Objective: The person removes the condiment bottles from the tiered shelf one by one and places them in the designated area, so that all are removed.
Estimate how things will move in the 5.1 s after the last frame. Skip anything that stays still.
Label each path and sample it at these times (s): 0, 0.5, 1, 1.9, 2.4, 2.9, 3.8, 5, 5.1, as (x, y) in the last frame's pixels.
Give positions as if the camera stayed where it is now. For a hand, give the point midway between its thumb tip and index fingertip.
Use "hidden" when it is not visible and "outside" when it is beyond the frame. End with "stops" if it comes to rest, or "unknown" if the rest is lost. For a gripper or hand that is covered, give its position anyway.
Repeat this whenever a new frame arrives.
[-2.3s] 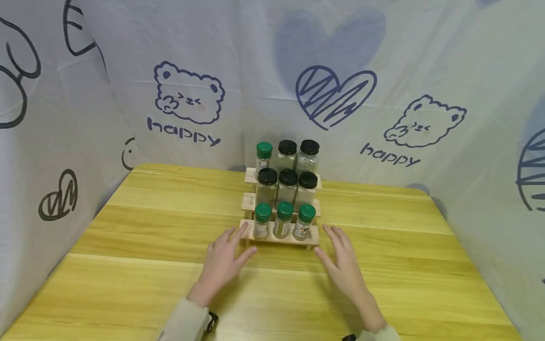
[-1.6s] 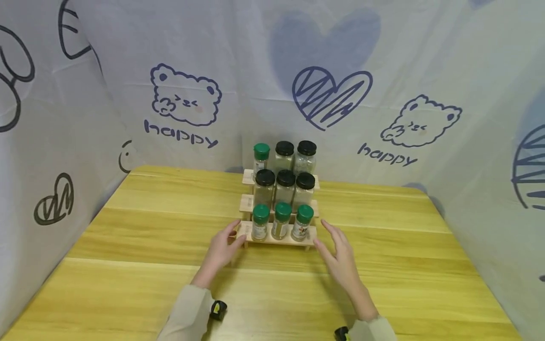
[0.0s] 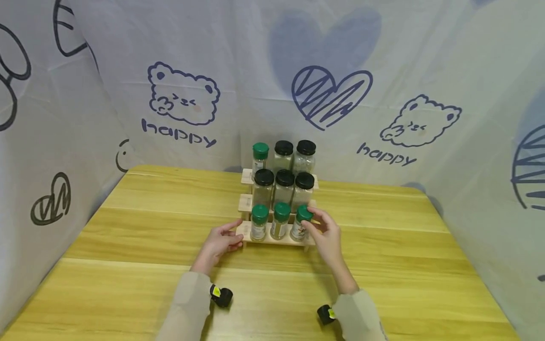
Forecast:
green-capped spice bottle with printed label: (301, 223) (308, 224) (325, 223) (329, 214) (326, 212) stops
right hand: (302, 213) (309, 213) (326, 210) (330, 204) (327, 201) (325, 201) (330, 206) (321, 217) (316, 217)

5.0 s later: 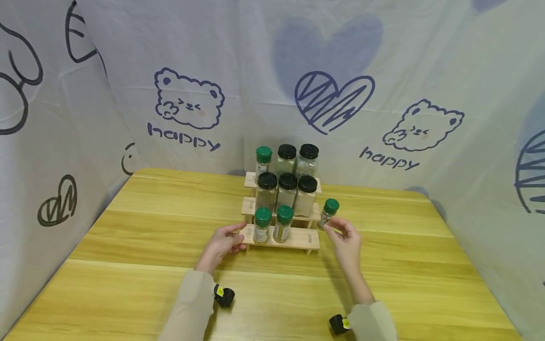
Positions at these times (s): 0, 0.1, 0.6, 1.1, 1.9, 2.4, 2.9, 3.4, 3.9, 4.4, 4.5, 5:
green-capped bottle of brown spice: (283, 224) (283, 224) (283, 224) (282, 225) (283, 225) (293, 227) (309, 229) (327, 230) (340, 228) (342, 223) (342, 221) (343, 218)
right hand: (323, 220) (319, 220) (302, 217) (285, 213) (282, 214) (292, 214) (308, 217) (327, 219) (339, 215) (341, 210) stops

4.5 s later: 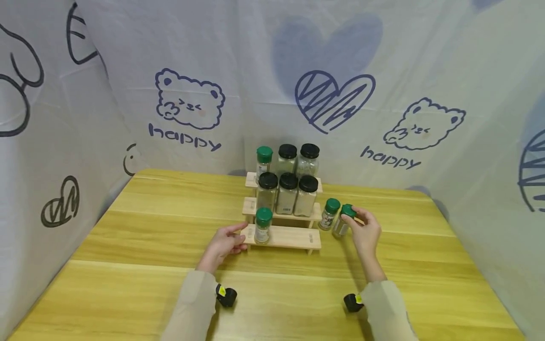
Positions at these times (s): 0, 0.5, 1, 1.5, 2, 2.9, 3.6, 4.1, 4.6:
right hand: (342, 209) (342, 206) (343, 206) (343, 208) (346, 210) (322, 215) (287, 214) (265, 215) (261, 216)

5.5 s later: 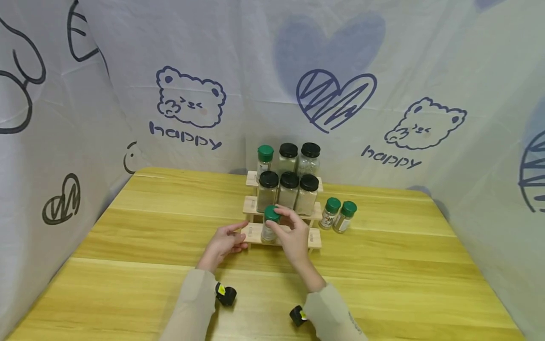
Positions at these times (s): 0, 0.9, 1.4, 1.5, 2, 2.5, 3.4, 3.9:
green-capped bottle of white seasoning: (271, 224) (299, 222) (320, 224) (324, 224) (341, 226) (352, 228) (360, 224) (361, 220)
right hand: (269, 214) (300, 211) (321, 212) (324, 213) (340, 215) (350, 217) (358, 212) (359, 210)

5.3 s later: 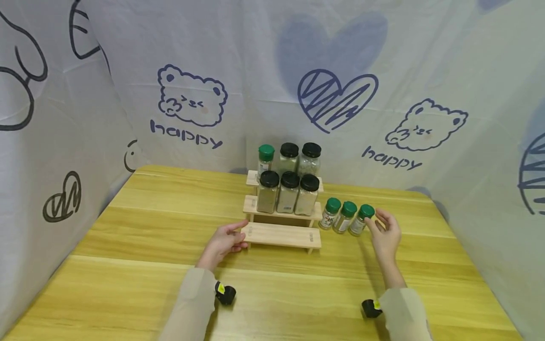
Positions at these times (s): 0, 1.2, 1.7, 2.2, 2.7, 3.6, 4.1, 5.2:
black-lidded square jar of beige powder: (307, 195) (307, 195) (307, 195) (307, 195) (307, 195) (306, 196) (306, 196) (319, 199)
right hand: (364, 212) (342, 221) (330, 217) (319, 205) (313, 195) (307, 183) (305, 184) (319, 187)

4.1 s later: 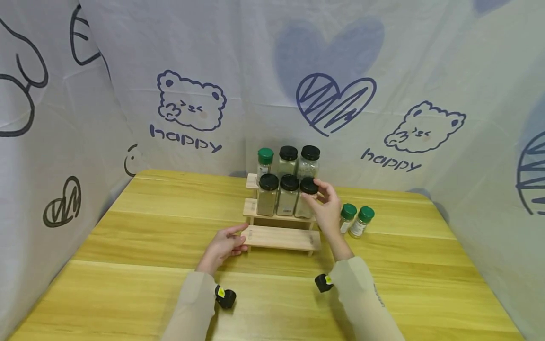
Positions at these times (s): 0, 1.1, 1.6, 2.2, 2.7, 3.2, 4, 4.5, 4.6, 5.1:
black-lidded square jar of beige powder: (306, 198) (318, 201) (327, 209) (337, 217) (338, 224) (335, 230) stops
right hand: (305, 186) (319, 189) (329, 195) (339, 206) (338, 214) (335, 220) stops

